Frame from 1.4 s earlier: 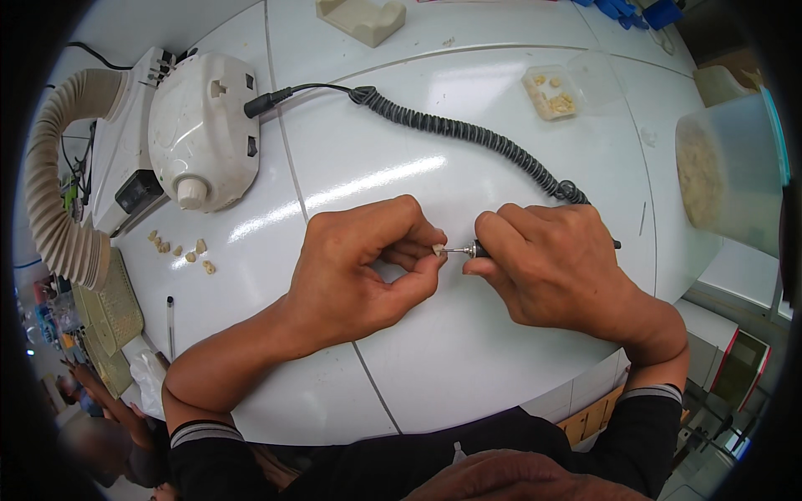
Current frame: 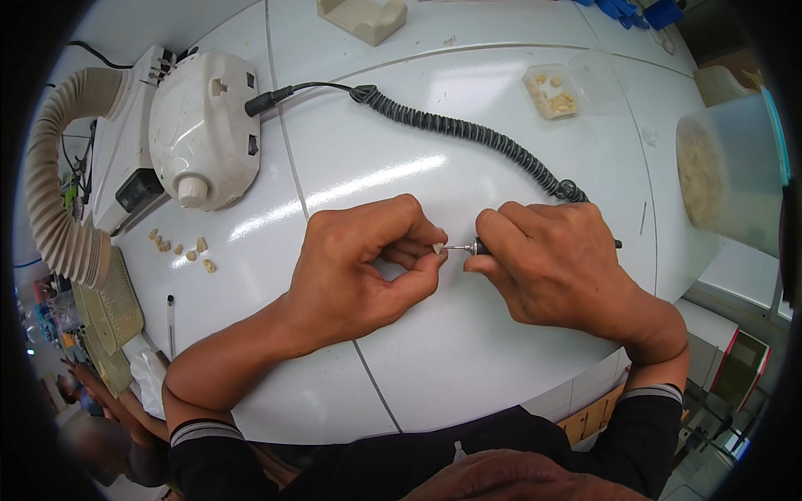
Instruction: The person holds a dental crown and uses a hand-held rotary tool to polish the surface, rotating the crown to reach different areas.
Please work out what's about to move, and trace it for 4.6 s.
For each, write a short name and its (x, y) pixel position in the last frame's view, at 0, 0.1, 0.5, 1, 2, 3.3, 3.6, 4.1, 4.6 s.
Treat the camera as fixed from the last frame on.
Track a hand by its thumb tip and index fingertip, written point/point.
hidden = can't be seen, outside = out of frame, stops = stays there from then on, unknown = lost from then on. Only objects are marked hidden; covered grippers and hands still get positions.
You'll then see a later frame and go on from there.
small ivory dental crown: (439, 248) (439, 248) (439, 247) (438, 246) (437, 245) (427, 215) (425, 202) (461, 187) (481, 179)
black rotary handpiece with coiled cord: (479, 247) (479, 247) (479, 246) (479, 243) (478, 242) (469, 212) (469, 199) (503, 157) (527, 172)
right hand: (467, 263)/(509, 248) (467, 262)/(510, 248) (468, 263)/(510, 248) (468, 258)/(511, 246) (467, 259)/(509, 247) (471, 229)/(498, 218) (464, 216)/(494, 206) (493, 171)/(515, 169) (515, 180)/(540, 185)

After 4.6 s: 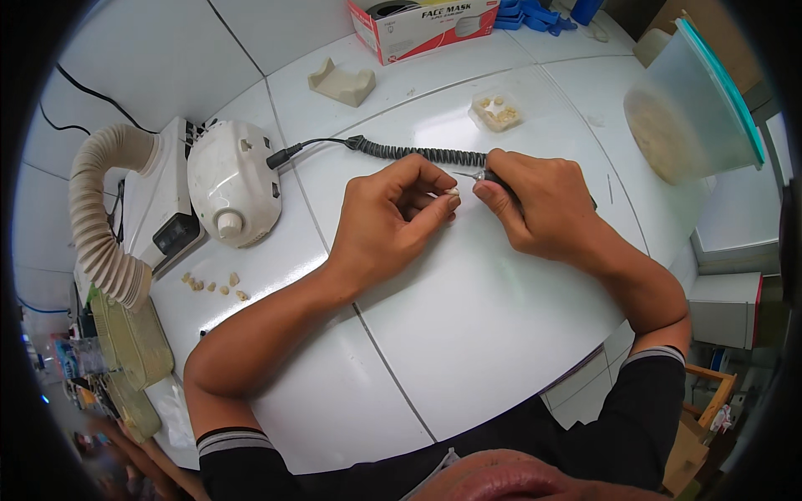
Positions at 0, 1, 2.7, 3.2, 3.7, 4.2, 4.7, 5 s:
small ivory dental crown: (452, 192) (448, 203) (450, 210) stops
black rotary handpiece with coiled cord: (487, 177) (491, 201) (485, 205) stops
left hand: (447, 196)/(444, 189) (450, 216)/(445, 196) stops
right hand: (478, 184)/(502, 185) (476, 214)/(507, 202) (473, 218)/(503, 206) stops

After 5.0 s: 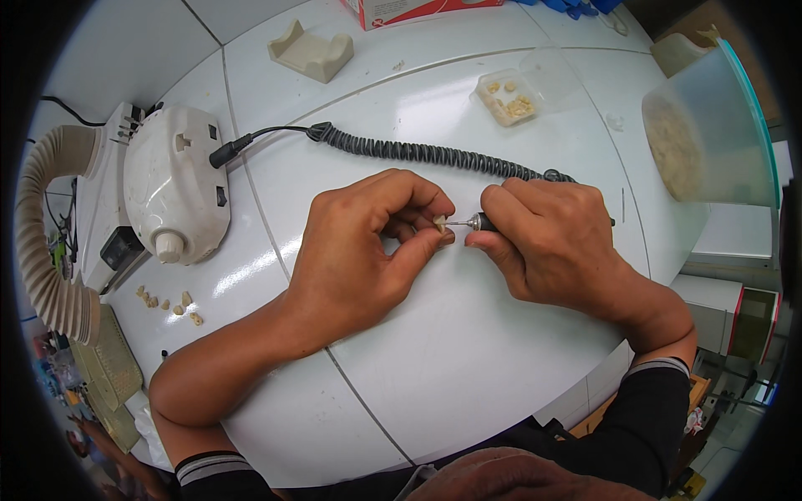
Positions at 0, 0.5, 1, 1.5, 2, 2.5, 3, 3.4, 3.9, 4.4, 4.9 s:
small ivory dental crown: (440, 223) (441, 223) (441, 224) (439, 222) (440, 223) (438, 207) (439, 209) (443, 219) (443, 224) stops
left hand: (438, 236)/(435, 214) (439, 236)/(436, 213) (438, 236)/(435, 216) (435, 234)/(435, 214) (434, 234)/(435, 214) (432, 219)/(440, 197) (429, 222)/(433, 202) (440, 234)/(432, 211) (444, 238)/(443, 215) (443, 244)/(450, 221) (443, 244)/(450, 224)

